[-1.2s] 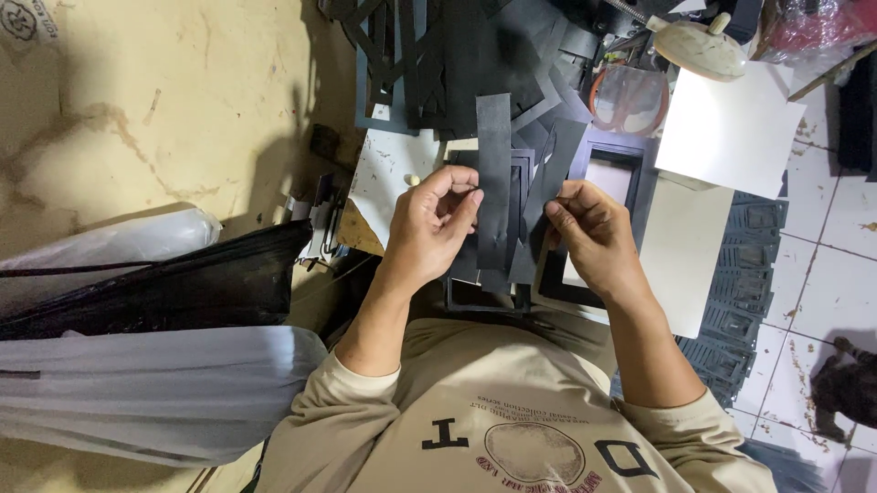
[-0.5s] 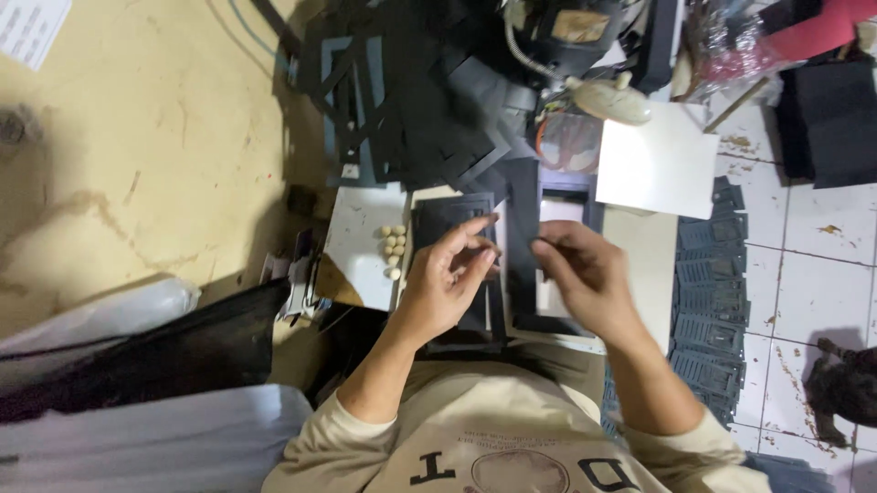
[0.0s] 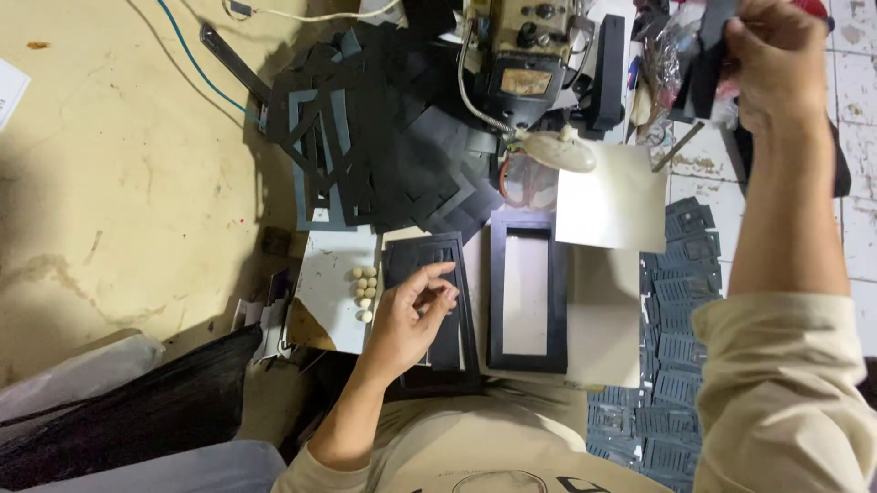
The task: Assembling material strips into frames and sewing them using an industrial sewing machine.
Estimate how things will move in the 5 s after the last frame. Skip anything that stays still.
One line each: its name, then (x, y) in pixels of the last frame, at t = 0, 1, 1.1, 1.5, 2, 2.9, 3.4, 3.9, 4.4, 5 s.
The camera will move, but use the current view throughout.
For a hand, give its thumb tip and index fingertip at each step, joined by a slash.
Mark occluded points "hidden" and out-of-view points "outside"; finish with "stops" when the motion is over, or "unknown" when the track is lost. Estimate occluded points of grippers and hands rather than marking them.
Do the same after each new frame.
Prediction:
wide black material strip: hidden (386, 316) (386, 316) (386, 316) (386, 316) (384, 319) (398, 322) (411, 317) stops
left hand: (451, 300)/(453, 268) (403, 295)/(393, 282) (404, 294)/(392, 281) (400, 328)/(377, 319) (388, 348)/(370, 347) (414, 353)/(413, 339) (423, 318)/(422, 309) (422, 285)/(408, 271) (403, 237)/(391, 215) (406, 173)/(388, 168)

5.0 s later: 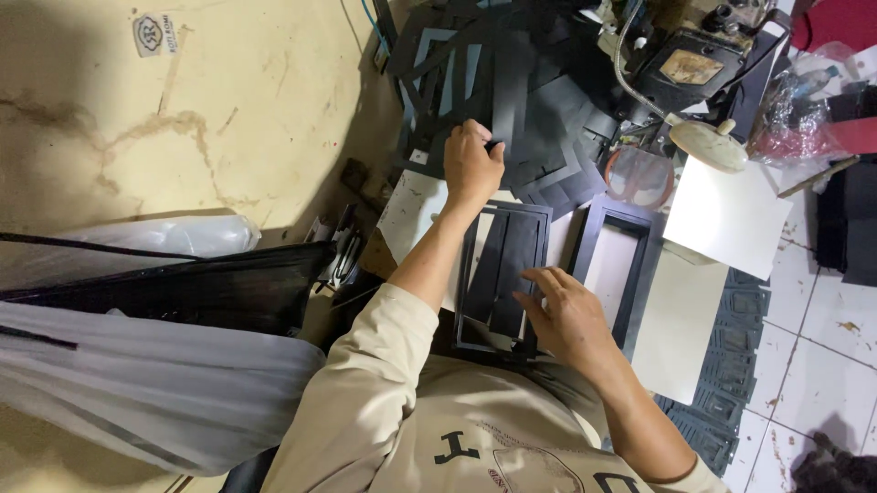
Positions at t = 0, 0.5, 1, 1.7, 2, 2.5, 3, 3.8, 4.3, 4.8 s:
black rectangular cutout frame: (504, 116) (531, 192) (558, 230) (575, 233) (549, 231) (539, 230) (537, 246) (529, 236) (593, 288) (593, 302)
black inner cutout strip: (507, 114) (531, 189) (554, 225) (558, 213) (531, 222) (528, 224) (535, 220) (508, 230) (505, 222) (539, 220)
left hand: (503, 149)/(487, 139) (546, 248)/(540, 237) (566, 232)/(567, 228) (551, 231)/(556, 224) (535, 152)/(540, 143) (543, 246)/(529, 251) (553, 250)/(546, 258) (516, 235)/(512, 239) (508, 235)/(506, 236) (564, 234)/(570, 250)
right hand: (522, 294)/(522, 275) (570, 189)/(573, 166) (569, 230)/(574, 224) (592, 225)/(587, 232) (544, 268)/(545, 287) (571, 244)/(559, 263) (569, 241)/(560, 255) (540, 279)/(538, 292) (637, 277)/(626, 280) (649, 322)/(633, 335)

